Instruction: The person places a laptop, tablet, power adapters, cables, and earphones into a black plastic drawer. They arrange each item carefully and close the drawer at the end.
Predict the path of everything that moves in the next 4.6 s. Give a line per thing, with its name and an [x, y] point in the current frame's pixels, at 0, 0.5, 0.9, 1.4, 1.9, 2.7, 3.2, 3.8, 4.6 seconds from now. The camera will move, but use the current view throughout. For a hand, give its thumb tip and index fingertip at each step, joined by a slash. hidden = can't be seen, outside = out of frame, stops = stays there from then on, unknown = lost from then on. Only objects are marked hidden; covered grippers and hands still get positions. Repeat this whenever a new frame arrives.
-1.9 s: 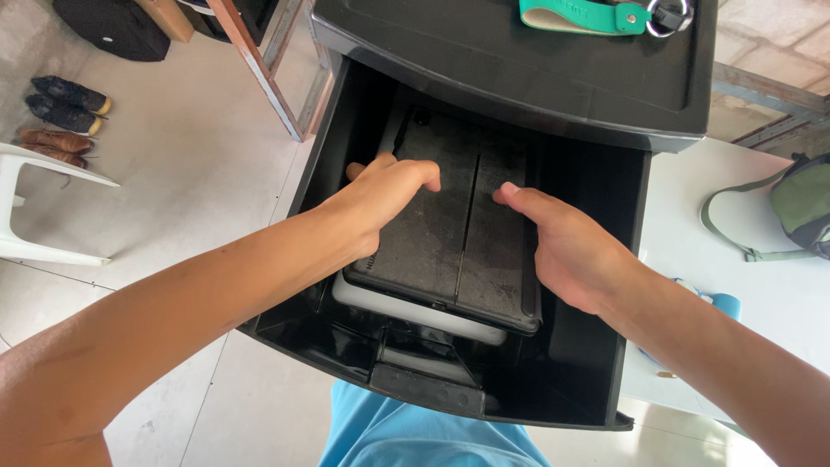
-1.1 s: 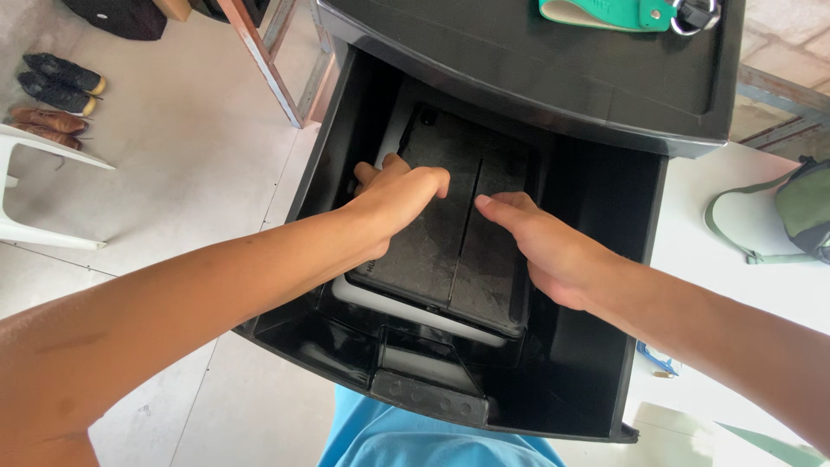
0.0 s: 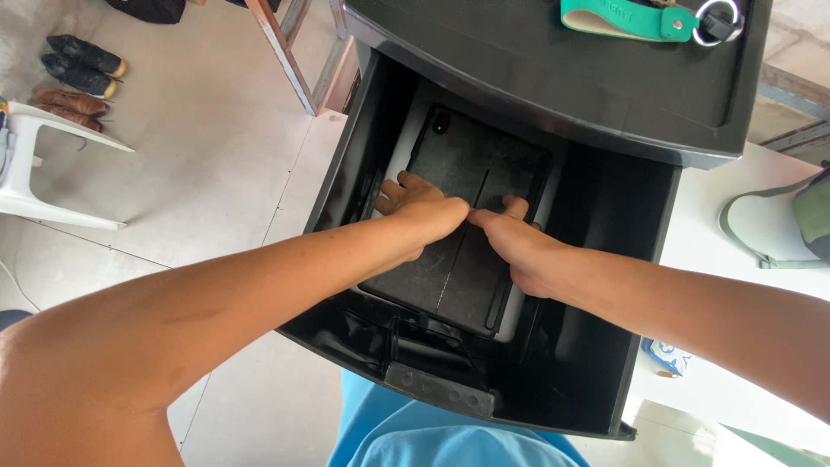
tablet in black case: [459, 218] [460, 218] [459, 215] [460, 219] [457, 218] [472, 210] [471, 219] [473, 224] [483, 219]
left hand: [459, 217]/[398, 177] [463, 219]/[399, 180] [462, 219]/[399, 177] [458, 219]/[397, 180] [454, 210]/[395, 184] [462, 221]/[424, 206] [457, 230]/[388, 203] [445, 234]/[397, 216] [437, 237]/[394, 214]
right hand: [466, 209]/[509, 203] [467, 210]/[512, 199] [465, 210]/[510, 199] [467, 207]/[510, 200] [464, 197]/[519, 186] [491, 170]/[547, 158] [492, 167]/[541, 168] [492, 164]/[547, 165] [495, 156]/[534, 158]

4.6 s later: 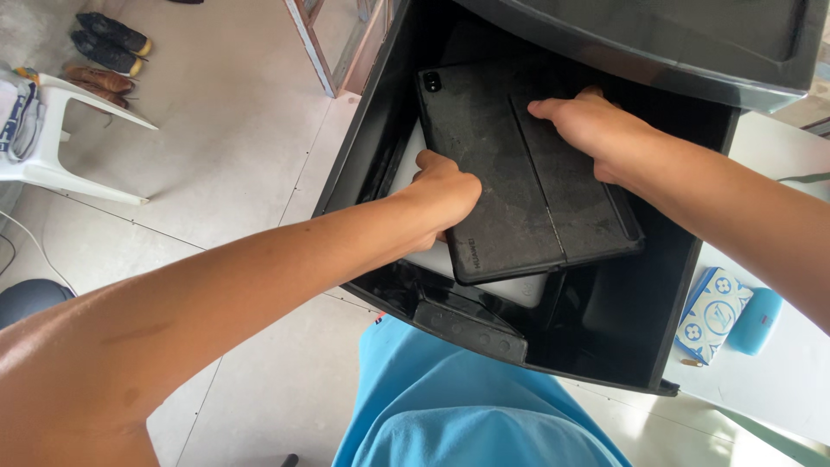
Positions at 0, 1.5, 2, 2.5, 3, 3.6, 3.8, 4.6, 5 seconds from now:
tablet in black case: [521, 169] [498, 136] [491, 140] [488, 136] [496, 111] stops
left hand: [471, 188]/[424, 170] [478, 122]/[446, 102] [471, 126]/[441, 110] [470, 130]/[447, 112] [481, 213]/[485, 108] [468, 255]/[529, 216] [465, 265]/[529, 229] [474, 241]/[547, 208] [472, 232]/[543, 200]
right hand: [534, 106]/[571, 115] [509, 107]/[532, 118] [503, 118]/[543, 117] [493, 118]/[549, 106] [475, 214]/[515, 132] [517, 287]/[518, 181] [522, 285]/[521, 184] [530, 287]/[528, 193] [531, 283]/[533, 192]

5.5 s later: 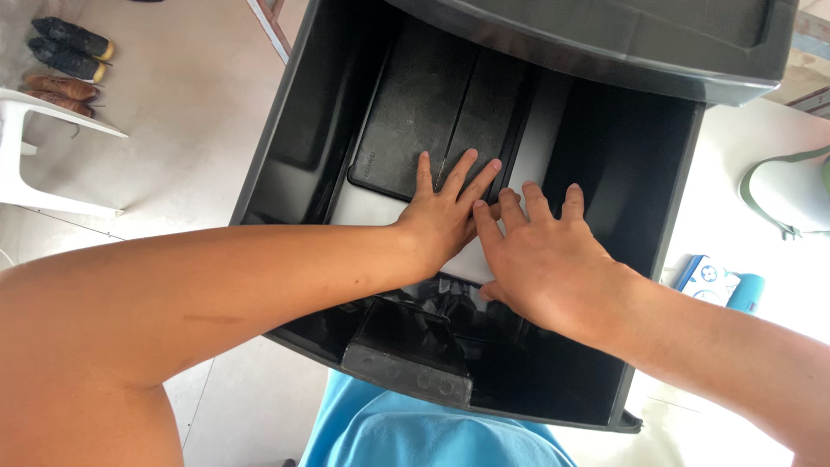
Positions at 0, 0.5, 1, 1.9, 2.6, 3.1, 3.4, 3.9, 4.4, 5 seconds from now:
left hand: [428, 256]/[507, 197] [443, 317]/[469, 232] [454, 335]/[470, 243] [528, 365]/[507, 259] [512, 376]/[507, 272] [491, 360]/[485, 274] [461, 363]/[442, 313] outside outside [785, 401]/[812, 366]
right hand: [485, 297]/[485, 202] [461, 313]/[457, 202] [465, 366]/[467, 236] [541, 457]/[542, 307] [502, 430]/[513, 291] [474, 398]/[537, 283] [536, 426]/[626, 337] outside/[821, 416] outside outside

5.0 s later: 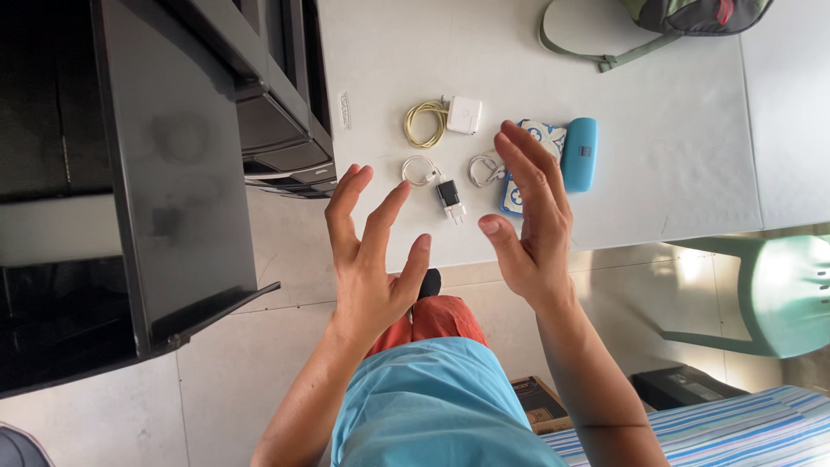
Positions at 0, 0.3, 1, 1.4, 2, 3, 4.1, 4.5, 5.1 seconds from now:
black and white charger with coiled white cable: [437, 185] [437, 185] [437, 185] [437, 185] [437, 185] [458, 178] [459, 180] [462, 181] [474, 174]
left hand: [425, 234]/[406, 186] [410, 217]/[393, 167] [466, 194]/[458, 151] [485, 212]/[470, 153] [469, 204]/[464, 154] [461, 195]/[457, 159] [470, 192]/[459, 156] [471, 192]/[467, 156] [487, 190]/[483, 149]
right hand: [481, 216]/[502, 137] [487, 196]/[509, 132] [490, 169]/[511, 131] [475, 179]/[494, 148] [468, 192]/[483, 162] [467, 185]/[476, 149] [477, 186]/[471, 154] [480, 190]/[475, 159] [497, 188]/[492, 154]

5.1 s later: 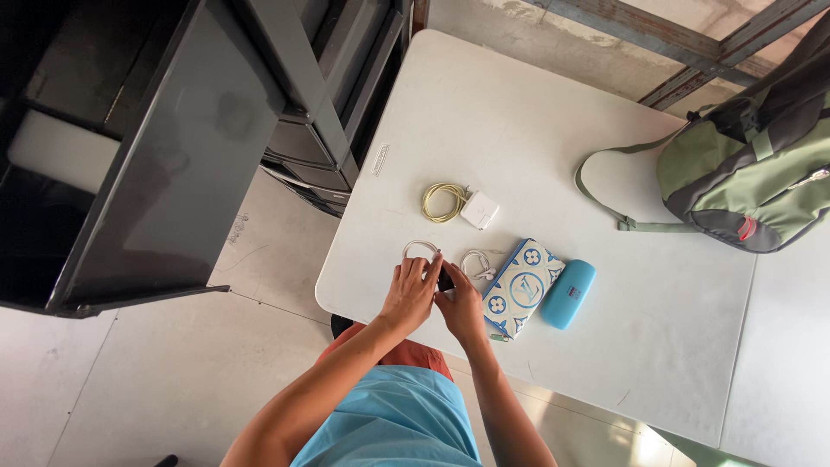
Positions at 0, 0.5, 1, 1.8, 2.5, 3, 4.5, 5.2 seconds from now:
black and white charger with coiled white cable: [434, 266] [436, 259] [405, 259] [90, 223] outside outside outside outside
left hand: [427, 290]/[438, 253] [433, 288]/[442, 247] [411, 293]/[417, 247] [149, 294]/[82, 217] outside outside outside outside
right hand: [437, 293]/[447, 260] [441, 290]/[452, 249] [420, 296]/[432, 246] [206, 279]/[202, 203] outside outside outside outside

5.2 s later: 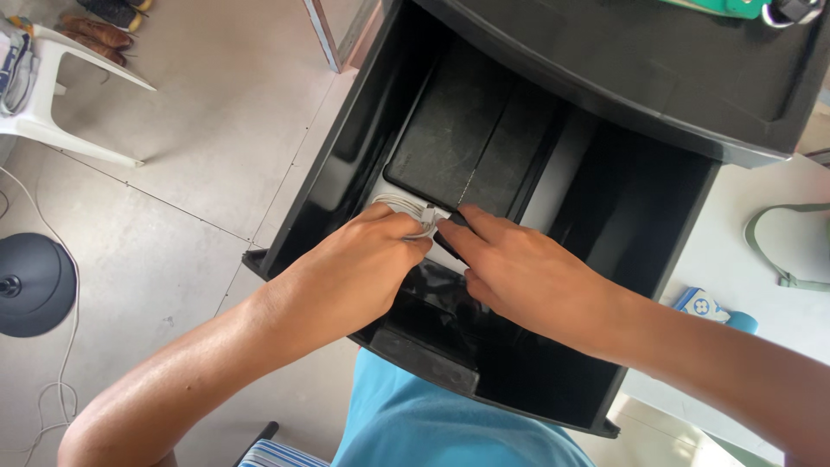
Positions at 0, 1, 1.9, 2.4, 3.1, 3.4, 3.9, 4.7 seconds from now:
black and white charger with coiled white cable: [429, 223] [400, 230] [397, 239] [395, 244] [396, 240] [402, 234] [421, 230] [471, 201]
left hand: [395, 268]/[418, 246] [374, 275]/[366, 277] [359, 288]/[362, 285] [355, 291]/[357, 287] [380, 283]/[380, 264] [398, 286]/[388, 250] [407, 280]/[405, 234] [441, 258]/[458, 198]
right hand: [475, 281]/[439, 216] [439, 268]/[409, 217] [439, 280]/[411, 213] [436, 271]/[418, 228] [414, 287]/[415, 228] [418, 283]/[434, 220] [411, 283]/[440, 238] [423, 277]/[469, 216]

